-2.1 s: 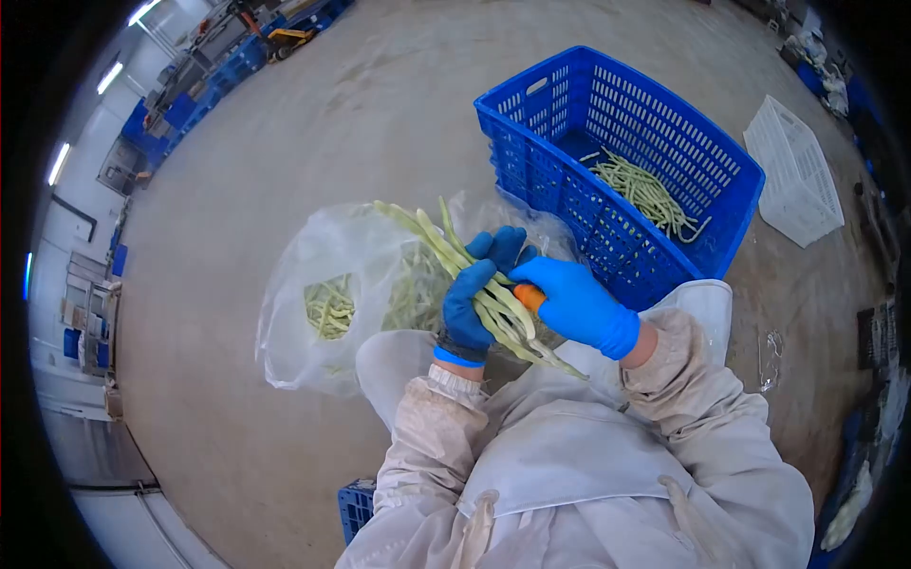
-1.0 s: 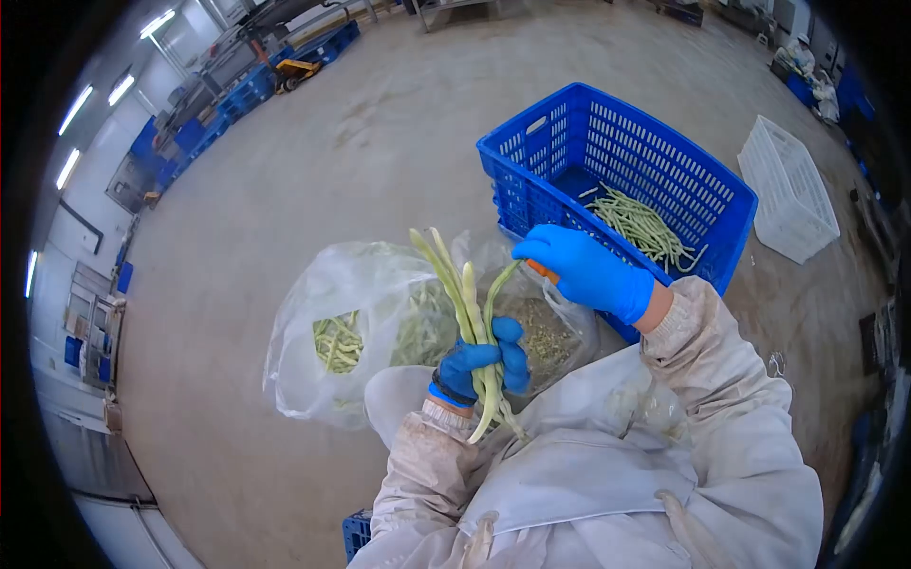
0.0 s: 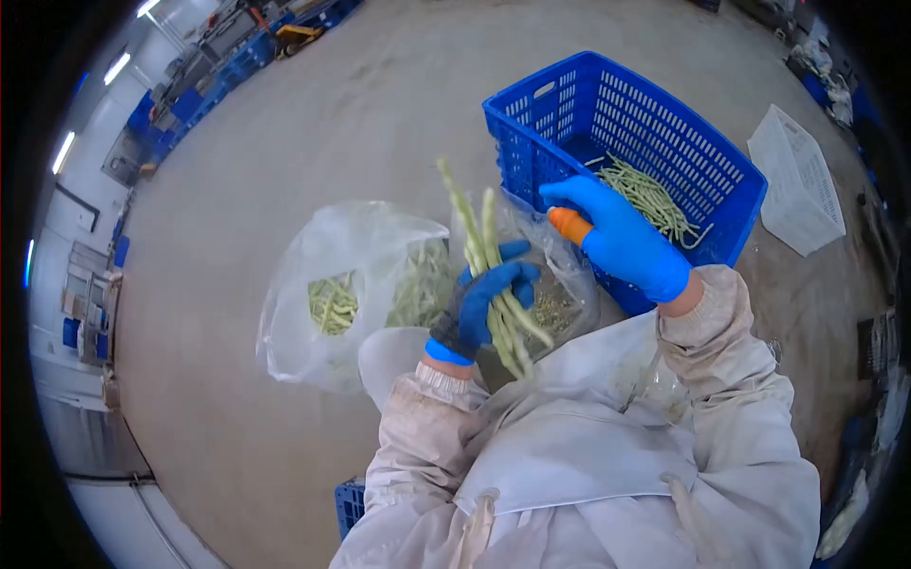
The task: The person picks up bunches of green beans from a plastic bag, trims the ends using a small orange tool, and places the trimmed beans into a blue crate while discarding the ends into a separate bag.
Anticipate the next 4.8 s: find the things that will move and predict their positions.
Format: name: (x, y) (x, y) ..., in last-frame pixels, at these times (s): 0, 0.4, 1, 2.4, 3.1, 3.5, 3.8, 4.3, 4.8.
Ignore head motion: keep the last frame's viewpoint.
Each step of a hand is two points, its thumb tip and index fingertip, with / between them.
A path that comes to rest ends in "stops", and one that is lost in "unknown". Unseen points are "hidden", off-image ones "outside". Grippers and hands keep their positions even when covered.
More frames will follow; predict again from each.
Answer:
bunch of green beans: (492, 282) (467, 270) (481, 280) (480, 272) (485, 263) (528, 249) (530, 250) (437, 288) (447, 285)
small orange trimming tool: (568, 223) (558, 302) (566, 285) (570, 306) (564, 311) (553, 261) (553, 262) (615, 273) (558, 277)
left hand: (515, 272)/(529, 254) (476, 250)/(476, 232) (471, 249)/(476, 228) (470, 237)/(487, 218) (516, 262)/(523, 248) (521, 276)/(510, 254) (520, 276)/(509, 256) (419, 261)/(418, 239) (433, 260)/(434, 239)
right hand: (558, 217)/(546, 191) (551, 303)/(541, 284) (557, 278)/(549, 261) (561, 305)/(549, 291) (563, 302)/(553, 278) (553, 258)/(543, 248) (545, 258)/(538, 252) (612, 257)/(609, 243) (551, 274)/(543, 260)

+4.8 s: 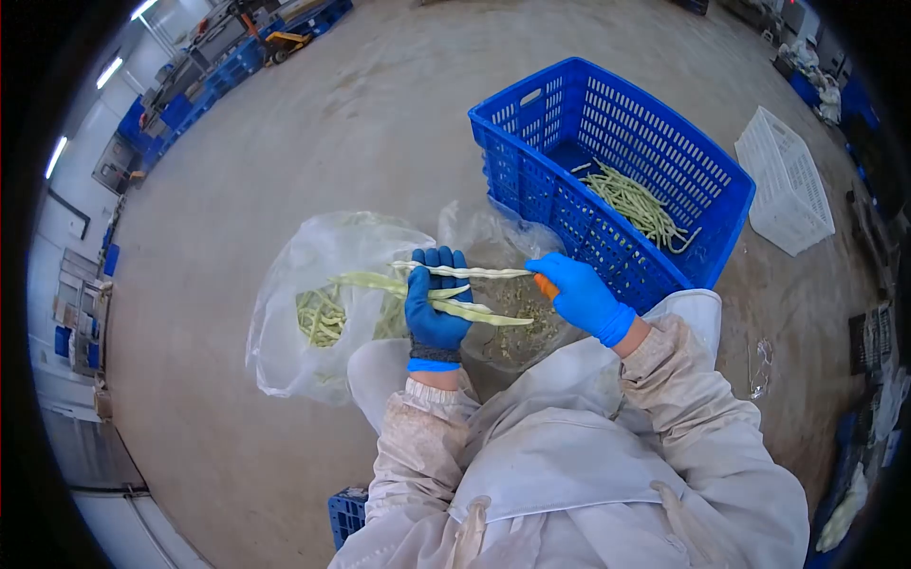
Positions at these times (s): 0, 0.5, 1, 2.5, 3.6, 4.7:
bunch of green beans: (434, 296) (436, 299) (477, 298) (463, 276) (508, 288) (505, 272)
small orange trimming tool: (545, 286) (545, 286) (542, 314) (533, 307) (546, 286) (607, 247)
left hand: (419, 271)/(420, 249) (428, 274)/(427, 261) (494, 283)/(514, 277) (481, 260)/(493, 235) (525, 288)/(540, 299) (511, 286)/(516, 283)
right hand: (538, 283)/(529, 269) (541, 284)/(533, 270) (530, 317)/(519, 312) (525, 308)/(515, 306) (543, 281)/(541, 277) (609, 248)/(589, 237)

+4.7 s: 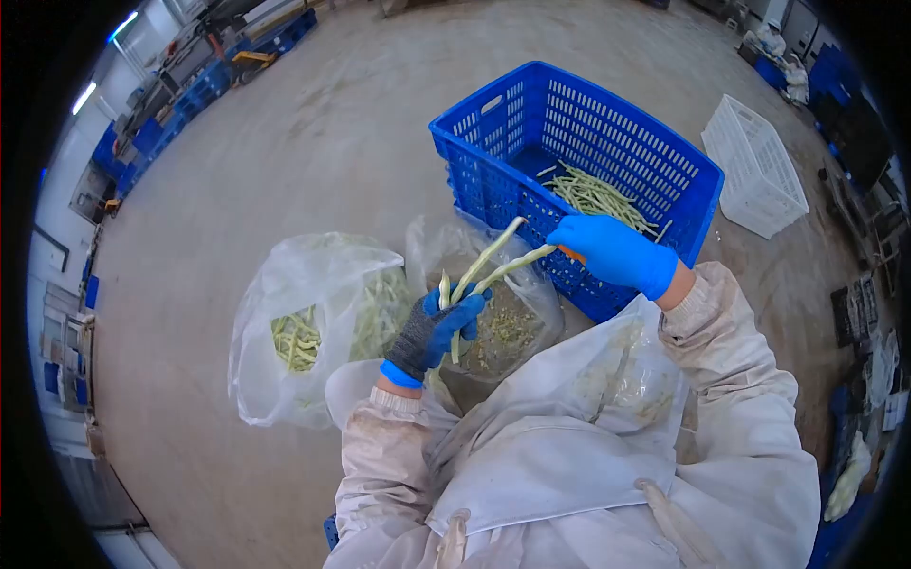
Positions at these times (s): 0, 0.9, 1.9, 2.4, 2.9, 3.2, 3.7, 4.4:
bunch of green beans: (470, 287) (464, 299) (468, 311) (462, 320) (480, 294) (478, 296) (465, 303) (412, 300)
small orange trimming tool: (571, 253) (555, 341) (488, 272) (551, 222) (546, 239) (548, 245) (526, 300) (494, 322)
left hand: (476, 301)/(482, 297) (474, 304)/(486, 318) (468, 295)/(496, 294) (470, 300)/(497, 298) (493, 300)/(504, 301) (489, 297)/(497, 296) (470, 287)/(487, 275) (390, 277)/(394, 246)
right hand: (573, 254)/(552, 244) (544, 354)/(537, 360) (472, 271)/(465, 268) (537, 212)/(536, 217) (538, 233)/(518, 209) (549, 241)/(536, 235) (515, 302)/(507, 303) (484, 321)/(465, 312)

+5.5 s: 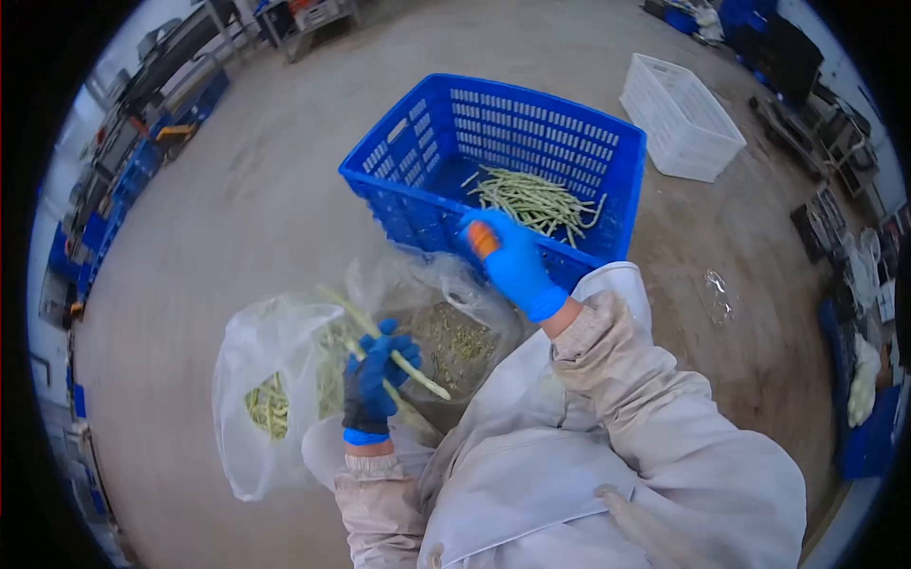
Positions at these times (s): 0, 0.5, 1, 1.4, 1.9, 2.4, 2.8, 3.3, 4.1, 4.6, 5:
bunch of green beans: (387, 358) (404, 364) (423, 333) (431, 349) (386, 347) (381, 347) (374, 330) (391, 319) (527, 155) hidden hidden
small orange trimming tool: (481, 239) (482, 286) (445, 325) (465, 332) (484, 338) (454, 342) (452, 345) (475, 279) (547, 172) (538, 207) (539, 217)
left hand: (385, 342)/(390, 326) (399, 325)/(403, 308) (448, 335)/(450, 323) (441, 357)/(436, 336) (308, 322)/(317, 294) (309, 325)/(319, 299) (407, 326)/(411, 316) (415, 337)/(423, 332) (404, 269)/(399, 252) (382, 288)/(385, 284) (381, 283)/(382, 283)
right hand: (478, 242)/(467, 234) (478, 281)/(462, 269) (438, 323)/(415, 311) (454, 344)/(453, 341) (482, 337)/(467, 307) (448, 341)/(436, 333) (447, 343)/(442, 341) (477, 277)/(466, 271) (540, 172)/(535, 166) (538, 209)/(536, 204) (539, 219)/(535, 218)

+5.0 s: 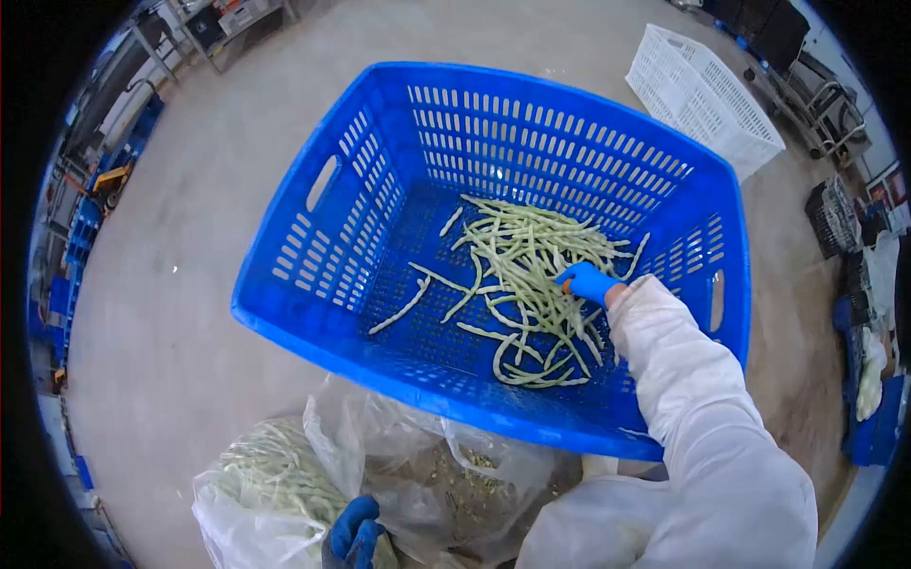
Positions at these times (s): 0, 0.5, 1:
small orange trimming tool: (567, 286) (688, 548) hidden
pale green bean pod: (559, 277) (613, 565) hidden
left hand: (369, 524)/(367, 504) outside unknown
right hand: (568, 291)/(560, 286) (644, 558)/outside unknown

